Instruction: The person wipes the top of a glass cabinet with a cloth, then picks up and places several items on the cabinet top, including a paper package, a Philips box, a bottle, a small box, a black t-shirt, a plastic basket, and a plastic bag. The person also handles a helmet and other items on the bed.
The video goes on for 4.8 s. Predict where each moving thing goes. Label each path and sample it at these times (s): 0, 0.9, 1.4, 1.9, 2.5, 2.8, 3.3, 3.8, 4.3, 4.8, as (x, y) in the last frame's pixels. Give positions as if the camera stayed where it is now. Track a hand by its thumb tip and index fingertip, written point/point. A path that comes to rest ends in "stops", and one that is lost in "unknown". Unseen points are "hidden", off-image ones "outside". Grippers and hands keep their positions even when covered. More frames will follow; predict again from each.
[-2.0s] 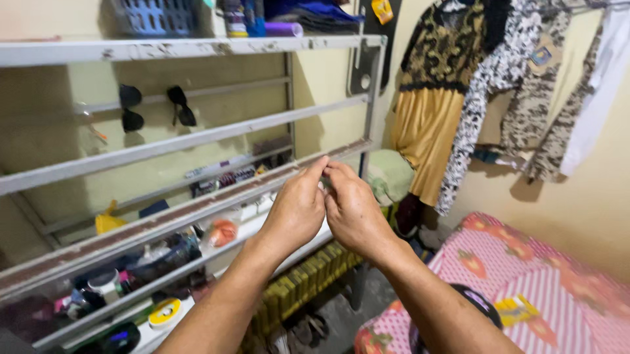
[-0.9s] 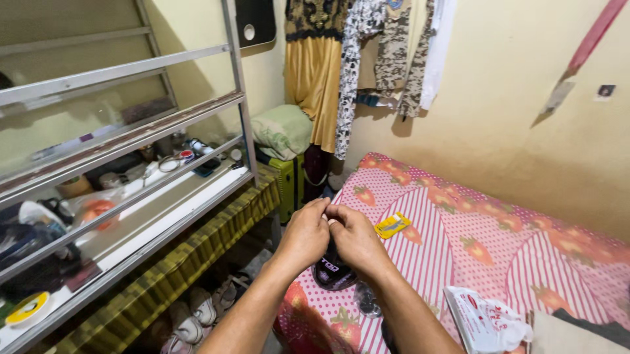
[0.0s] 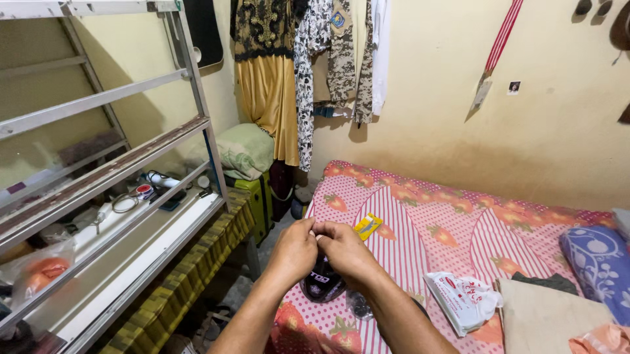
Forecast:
left hand: (308, 231)/(314, 218) (296, 236)/(302, 223) (294, 258)/(302, 242) (293, 271)/(301, 257) (291, 268)/(298, 255) (300, 261)/(306, 249) (335, 246)/(337, 236) (345, 245)/(348, 236) (339, 247)/(341, 238) (336, 256)/(340, 247)
right hand: (315, 239)/(303, 233) (302, 244)/(292, 240) (300, 263)/(294, 256) (296, 275)/(293, 269) (292, 272)/(289, 267) (301, 264)/(297, 262) (339, 249)/(333, 248) (347, 247)/(342, 248) (344, 248)/(338, 248) (340, 257)/(336, 258)

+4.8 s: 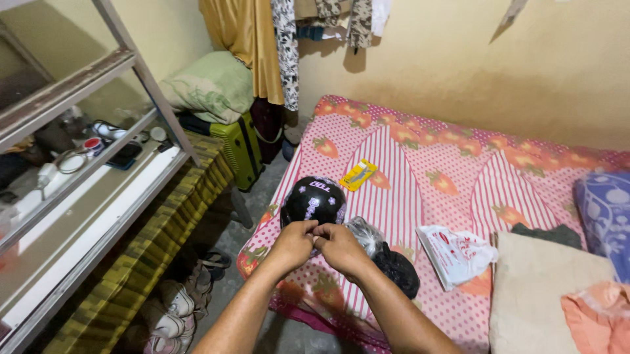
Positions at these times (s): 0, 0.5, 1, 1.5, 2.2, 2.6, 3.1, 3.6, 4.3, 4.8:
white plastic bag with red print: (456, 253) (456, 253) (456, 253) (456, 253) (456, 253) (456, 253) (456, 253) (456, 253) (456, 253) (446, 239)
left hand: (310, 234)/(316, 221) (318, 239)/(325, 228) (312, 242)/(323, 235) (304, 244)/(312, 234) (301, 251)/(309, 241) (292, 248)/(301, 242) (297, 247)/(304, 236) (346, 236)/(352, 230) (411, 240)/(421, 236) (409, 269)/(412, 266)
right hand: (314, 239)/(310, 238) (319, 244)/(315, 242) (319, 247)/(316, 244) (308, 251)/(306, 249) (304, 254)/(304, 255) (291, 248)/(291, 249) (299, 249)/(298, 248) (353, 239)/(350, 238) (408, 246)/(402, 244) (443, 253)/(460, 248)

